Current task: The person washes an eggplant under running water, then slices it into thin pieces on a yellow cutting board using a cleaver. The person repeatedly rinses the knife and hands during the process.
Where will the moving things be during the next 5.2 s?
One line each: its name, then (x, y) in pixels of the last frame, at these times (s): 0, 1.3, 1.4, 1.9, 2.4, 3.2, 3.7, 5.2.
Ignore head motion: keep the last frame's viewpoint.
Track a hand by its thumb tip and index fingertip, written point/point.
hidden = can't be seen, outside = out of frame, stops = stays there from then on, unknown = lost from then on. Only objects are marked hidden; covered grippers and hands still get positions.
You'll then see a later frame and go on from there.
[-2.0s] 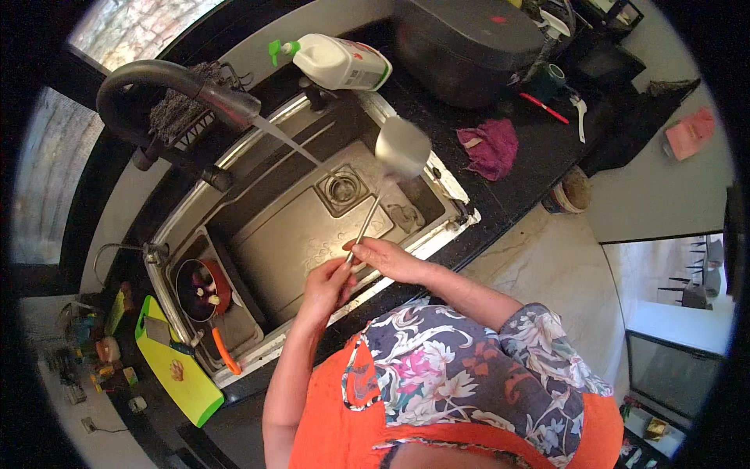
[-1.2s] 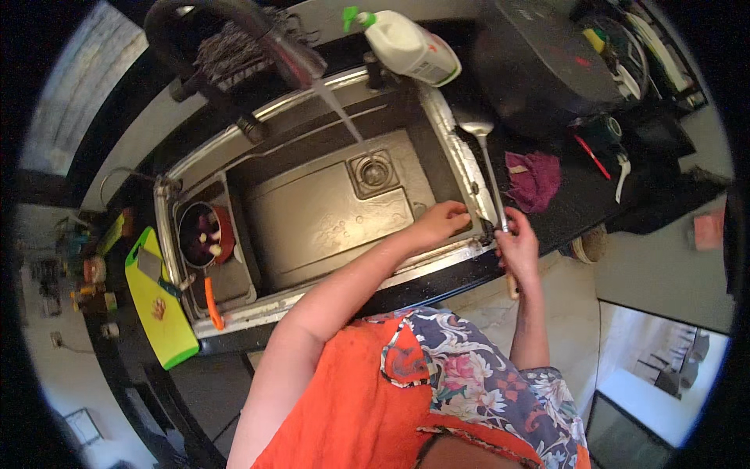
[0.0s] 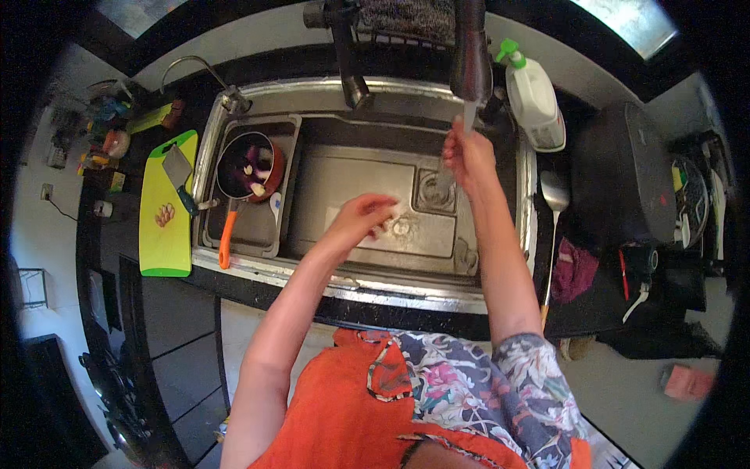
long purple eggplant: hidden hidden hidden hidden hidden (229, 159) (229, 159) (154, 232)
dark faucet handle: (357, 96) (357, 96) (357, 96) (357, 96) (357, 96) (352, 88) (342, 89) (342, 89)
left hand: (391, 210)/(395, 203) (427, 153)/(421, 164) (434, 153)/(442, 171) (441, 174)/(446, 175) (406, 220)/(405, 220) (196, 230)/(195, 225) (181, 249)/(180, 245) (152, 241)/(149, 224)
right hand: (456, 117)/(450, 132) (421, 163)/(422, 178) (441, 153)/(439, 168) (436, 174)/(436, 170) (409, 210)/(411, 206) (354, 93)/(368, 80) (271, 163)/(274, 159) (149, 233)/(148, 220)

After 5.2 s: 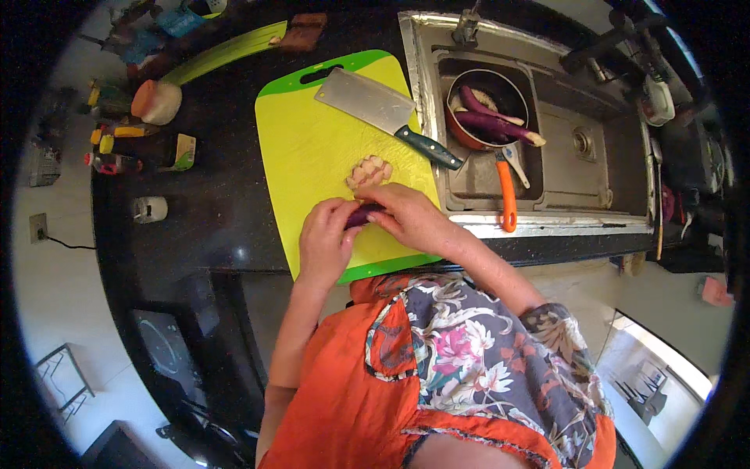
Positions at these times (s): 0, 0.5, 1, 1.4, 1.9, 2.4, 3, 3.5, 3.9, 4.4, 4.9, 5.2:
steel cleaver with dark handle: (377, 109) (366, 98) (391, 189) (379, 227) (341, 205) (357, 203) (353, 219) (344, 211) (361, 235) (337, 198) (359, 227) (359, 231)
long purple eggplant: (361, 215) (337, 229) (336, 220) (335, 217) (332, 217) (340, 214) (338, 216) (330, 225) (327, 225) (320, 229) (331, 221) (329, 222)
left hand: (356, 232)/(353, 204) (330, 245)/(328, 224) (349, 225)/(354, 215) (351, 227)/(357, 219) (350, 228)/(355, 218) (340, 227)/(340, 215) (339, 227)/(342, 219) (334, 239)/(336, 229) (333, 239)/(338, 231) (322, 244)/(328, 233) (335, 235)/(341, 230) (338, 237)/(341, 231)
right hand: (376, 217)/(367, 195) (402, 131)/(385, 113) (433, 230)/(433, 218) (433, 262)/(427, 249) (390, 229)/(388, 220) (414, 236)/(412, 226) (405, 245)/(403, 236) (401, 239)/(399, 230) (426, 258)/(418, 247) (390, 220)/(390, 211) (418, 250)/(418, 243) (421, 254)/(417, 245)

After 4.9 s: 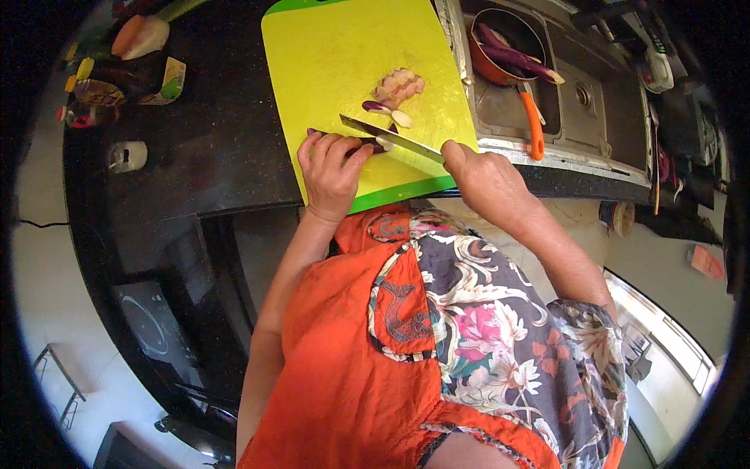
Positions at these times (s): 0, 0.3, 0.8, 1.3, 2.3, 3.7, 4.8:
steel cleaver with dark handle: (396, 140) (395, 144) (380, 94) (389, 151) (382, 154) (343, 120) (365, 128)
left hand: (359, 157)/(368, 149) (363, 158)/(368, 149) (352, 171)/(360, 157) (361, 159)/(369, 147) (351, 164)/(359, 151) stops
right hand: (459, 169)/(460, 159) (462, 173)/(458, 162) (434, 134)/(433, 122) (449, 178)/(445, 168) (448, 181)/(442, 168) (398, 143)/(398, 132) (427, 154)/(427, 144)

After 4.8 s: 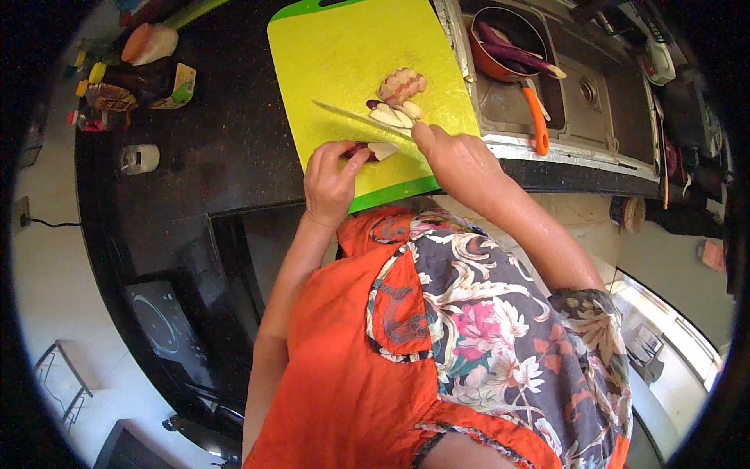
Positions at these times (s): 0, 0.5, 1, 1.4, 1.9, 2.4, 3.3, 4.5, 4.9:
steel cleaver with dark handle: (369, 128) (371, 150) (371, 133) (380, 150) (369, 133) (360, 136) (350, 138) (349, 134) (374, 157)
right hand: (431, 151)/(431, 141) (436, 177)/(431, 166) (442, 163)/(437, 151) (445, 181)/(443, 170) (436, 162)/(433, 150) (420, 167)/(416, 155) (412, 164)/(408, 152) (411, 160)/(405, 147) (442, 185)/(437, 172)

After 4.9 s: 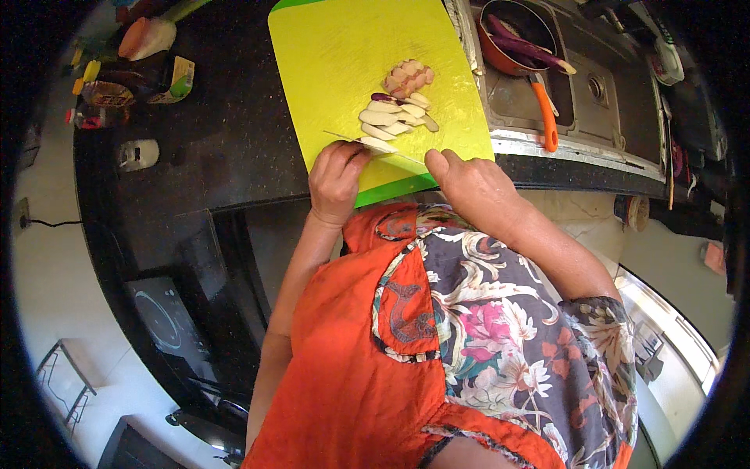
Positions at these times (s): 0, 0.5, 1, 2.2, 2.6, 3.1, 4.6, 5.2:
steel cleaver with dark handle: (380, 151) (351, 122) (380, 147) (338, 143) (369, 140) (386, 148) (393, 142) (431, 123)
pile of eggplant slices: (394, 117) (394, 117) (394, 117) (394, 117) (394, 117) (394, 117) (393, 113) (367, 128)
left hand: (359, 164)/(365, 152) (354, 165)/(360, 153) (361, 162)/(367, 150) (359, 165)/(363, 157) (352, 165)/(357, 156) (351, 164)/(357, 157) (299, 150)/(294, 142) (402, 152)/(352, 102)
right hand: (449, 180)/(445, 167) (409, 146)/(407, 135) (449, 176)/(445, 165) (409, 169)/(404, 157) (434, 169)/(432, 159) (451, 183)/(448, 171) (448, 163)/(452, 153) (482, 162)/(486, 152)

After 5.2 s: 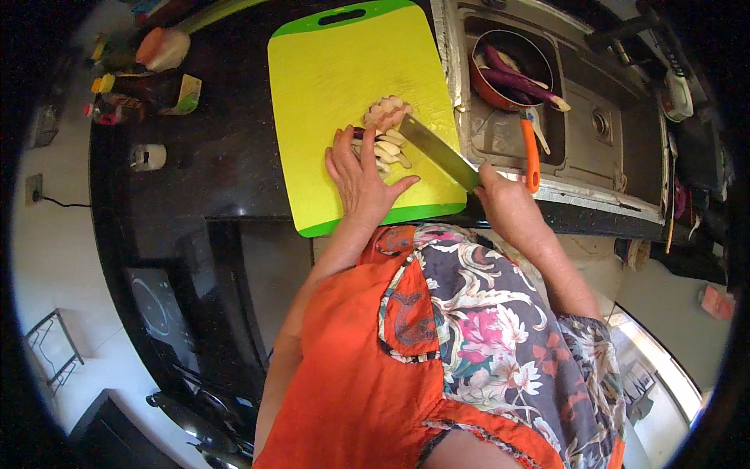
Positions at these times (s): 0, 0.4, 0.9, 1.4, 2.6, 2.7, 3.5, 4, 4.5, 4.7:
steel cleaver with dark handle: (439, 152) (408, 168) (431, 118) (537, 157) (556, 136) (540, 115) (392, 137) (385, 135) (370, 108) (380, 109)
long purple eggplant: (525, 87) (525, 87) (525, 87) (525, 87) (475, 21) (419, 61) (306, 138) (313, 137) (313, 135) (318, 139)
pile of eggplant slices: (382, 150) (364, 159) (349, 104) (352, 69) (323, 49) stops
left hand: (409, 179)/(371, 126) (390, 175)/(360, 135) (368, 117)/(349, 83) (369, 74)/(358, 42) (443, 33)/(481, 7) (385, 78)/(422, 36) (325, 158)/(326, 136) (331, 152)/(331, 141) (306, 123)/(275, 97) (307, 109)/(275, 91)
right hand: (483, 191)/(487, 182) (450, 205)/(457, 192) (470, 166)/(477, 157) (536, 201)/(545, 196) (548, 192)/(554, 187) (541, 176)/(549, 168) (476, 171)/(468, 155) (466, 165)/(458, 152) (431, 146)/(434, 134) (441, 149)/(450, 138)

